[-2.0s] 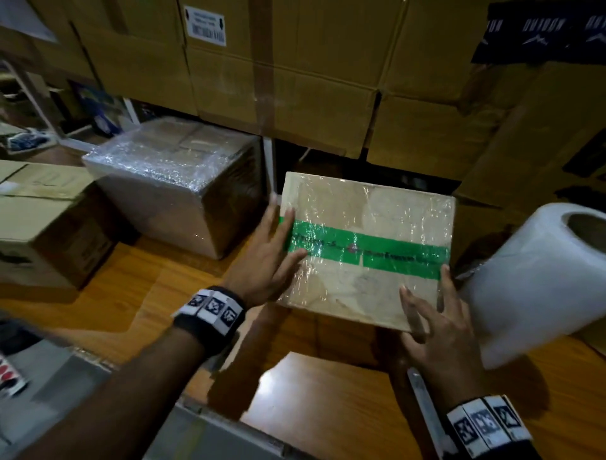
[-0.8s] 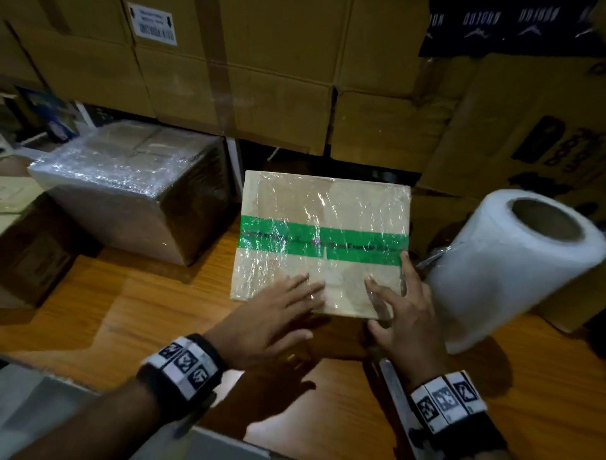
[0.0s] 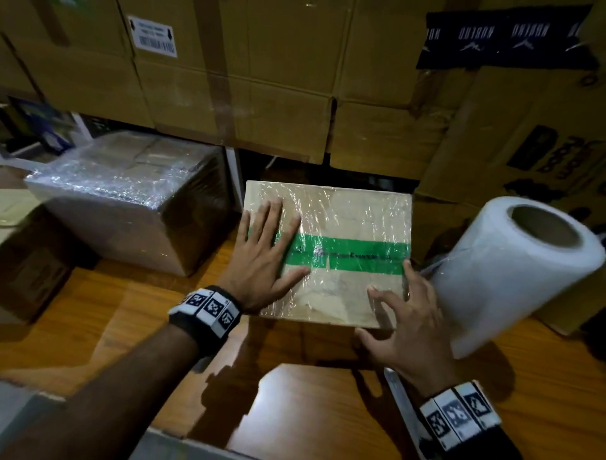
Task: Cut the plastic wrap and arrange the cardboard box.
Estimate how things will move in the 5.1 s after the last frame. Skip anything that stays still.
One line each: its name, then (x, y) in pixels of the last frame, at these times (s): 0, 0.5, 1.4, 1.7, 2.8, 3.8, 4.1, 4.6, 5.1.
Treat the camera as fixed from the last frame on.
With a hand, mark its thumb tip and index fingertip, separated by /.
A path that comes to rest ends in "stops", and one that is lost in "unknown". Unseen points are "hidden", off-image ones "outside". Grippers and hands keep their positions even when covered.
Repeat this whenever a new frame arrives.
wrapped cardboard box with green tape: (327, 254) (324, 254) (322, 257) (321, 266) (277, 285) (209, 220) (177, 139) (77, 110) (104, 129)
left hand: (305, 266)/(294, 214) (305, 272)/(295, 222) (325, 291)/(295, 227) (310, 299)/(237, 222) (192, 345)/(166, 274) (76, 299)/(23, 187) outside outside (0, 129)/outside
right hand: (359, 333)/(369, 294) (351, 315)/(344, 298) (380, 303)/(408, 281) (377, 308)/(391, 290) (311, 357)/(370, 296) (252, 284)/(275, 202) (151, 196)/(179, 52) (57, 125)/(71, 62) (91, 136)/(112, 90)

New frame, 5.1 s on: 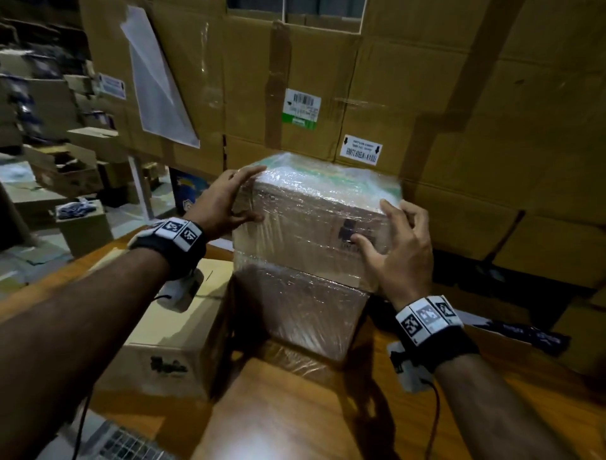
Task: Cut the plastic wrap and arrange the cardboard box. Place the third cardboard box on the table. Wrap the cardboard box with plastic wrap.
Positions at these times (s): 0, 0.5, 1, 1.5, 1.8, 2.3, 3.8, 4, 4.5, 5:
wrapped cardboard box with green tape: (317, 220) (432, 250) stops
cardboard box marked 179: (170, 332) (170, 332) (170, 332) (116, 342) (123, 426) outside (512, 402) (511, 403) (505, 398) (540, 405)
left hand: (260, 219)/(263, 166) (233, 238)/(207, 190) (90, 350)/(55, 302) (69, 412)/(20, 346) outside outside outside/(506, 417) outside/(507, 418) outside/(514, 416) outside
right hand: (356, 237)/(385, 203) (315, 286)/(333, 246) (169, 388)/(187, 319) (170, 391)/(185, 330) outside/(215, 397) outside outside outside outside outside

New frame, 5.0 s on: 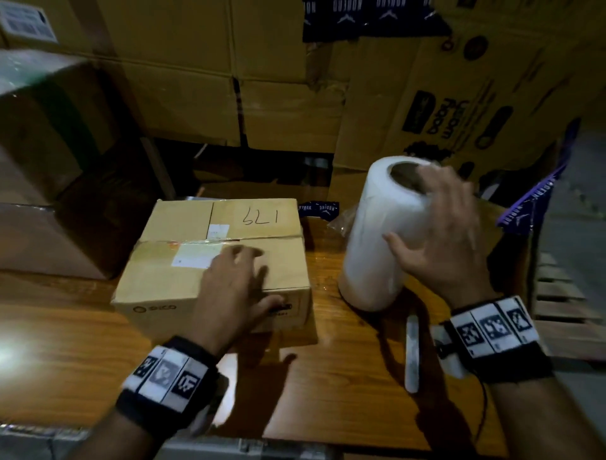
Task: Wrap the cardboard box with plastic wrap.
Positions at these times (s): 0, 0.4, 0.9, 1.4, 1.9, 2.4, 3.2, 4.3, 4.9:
cardboard box marked 179: (220, 264) (211, 266) (211, 266) (211, 266) (211, 266) (211, 266) (201, 263) (201, 262) (206, 261)
roll of plastic wrap: (383, 235) (389, 236) (390, 242) (380, 253) (375, 258) (386, 258) (386, 258) (386, 258) (380, 256)
left hand: (281, 305)/(261, 256) (347, 254)/(332, 206) (340, 287)/(335, 287) (280, 318)/(268, 324) (240, 303)/(239, 300) (232, 301)/(231, 299) (231, 277)/(234, 269) (265, 317)/(257, 273) (266, 326)/(257, 272)
right hand: (386, 235)/(420, 175) (405, 241)/(418, 203) (399, 247)/(413, 206) (337, 241)/(391, 216) (333, 245)/(382, 202) (258, 338)/(277, 325) (215, 362)/(220, 334) (267, 348)/(268, 325) (393, 289)/(407, 214)

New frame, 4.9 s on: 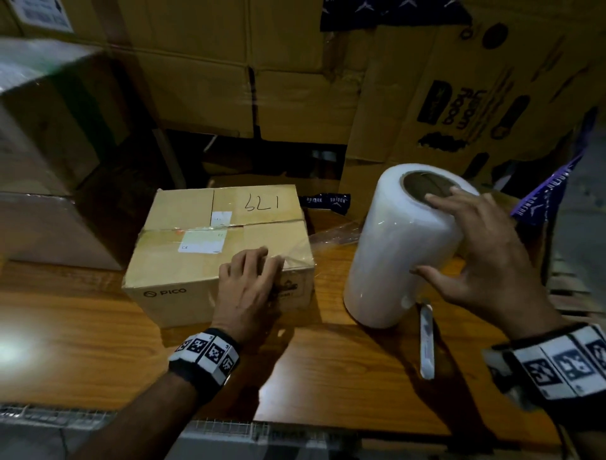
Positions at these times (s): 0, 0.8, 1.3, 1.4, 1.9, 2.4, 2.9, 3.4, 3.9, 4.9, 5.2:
cardboard box marked 179: (223, 251) (224, 252) (225, 247) (224, 246) (221, 246) (222, 239) (236, 235) (248, 234) (249, 236) (255, 244) (258, 243)
roll of plastic wrap: (400, 245) (376, 211) (388, 214) (388, 214) (388, 214) (381, 214) (379, 214) (375, 208) (370, 204) stops
left hand: (284, 315)/(274, 262) (279, 313)/(272, 268) (256, 316)/(261, 261) (258, 317)/(259, 258) (269, 316)/(267, 279) (321, 302)/(275, 263) (298, 306)/(273, 270) (289, 307)/(262, 267) (250, 315)/(240, 283) (213, 308)/(195, 239) (208, 282)/(183, 269)
right hand: (415, 277)/(430, 201) (370, 211)/(401, 161) (296, 305)/(306, 271) (290, 302)/(296, 266) (298, 295)/(291, 268) (396, 205)/(411, 170) (372, 215)/(398, 164) (371, 214)/(385, 147) (357, 201)/(384, 147) (343, 197)/(367, 149) (344, 196)/(367, 150)

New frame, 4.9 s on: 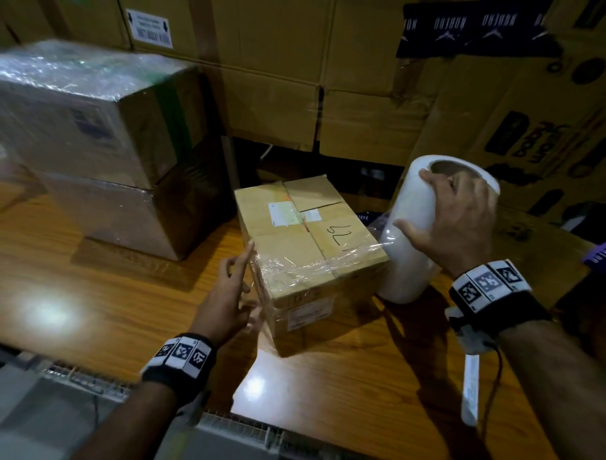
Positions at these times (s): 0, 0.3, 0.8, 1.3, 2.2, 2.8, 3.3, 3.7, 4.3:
cardboard box marked 179: (305, 254) (309, 254) (309, 254) (309, 254) (309, 254) (311, 253) (319, 246) stops
left hand: (258, 310)/(252, 243) (257, 285)/(237, 269) (266, 274)/(264, 265) (261, 260)/(252, 267) (273, 253)/(249, 264) (327, 294)/(292, 258) (299, 294)/(288, 259) (296, 256)/(282, 250) (310, 273)/(285, 264)
right hand: (400, 220)/(432, 175) (401, 220)/(432, 176) (400, 219)/(432, 175) (401, 219)/(432, 175) (399, 222)/(431, 178) (404, 223)/(431, 177) (392, 203)/(428, 176) (391, 209)/(429, 178) (423, 217)/(447, 176)

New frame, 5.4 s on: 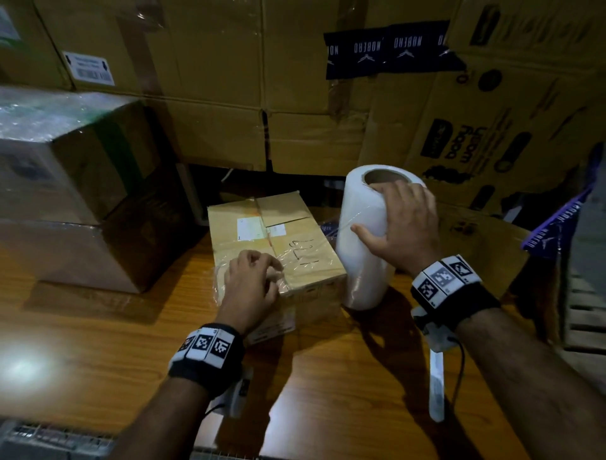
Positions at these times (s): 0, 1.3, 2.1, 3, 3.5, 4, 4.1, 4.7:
cardboard box marked 179: (275, 261) (265, 264) (256, 265) (260, 275) (259, 274) (259, 271) (256, 271) (244, 276)
roll of plastic wrap: (371, 237) (379, 240) (380, 247) (378, 245) (379, 246) (382, 245) (378, 243) (374, 239)
left hand: (277, 278)/(283, 269) (340, 288)/(310, 270) (253, 338)/(257, 313) (237, 286)/(229, 281) (254, 296)/(256, 277) (286, 304)/(271, 287) (275, 307)/(264, 285) (286, 291)/(290, 271)
right hand: (356, 225)/(377, 191) (367, 230)/(384, 192) (362, 255)/(392, 202) (352, 226)/(396, 196) (356, 231)/(395, 196) (381, 229)/(390, 190) (375, 227)/(396, 197) (354, 216)/(387, 190)

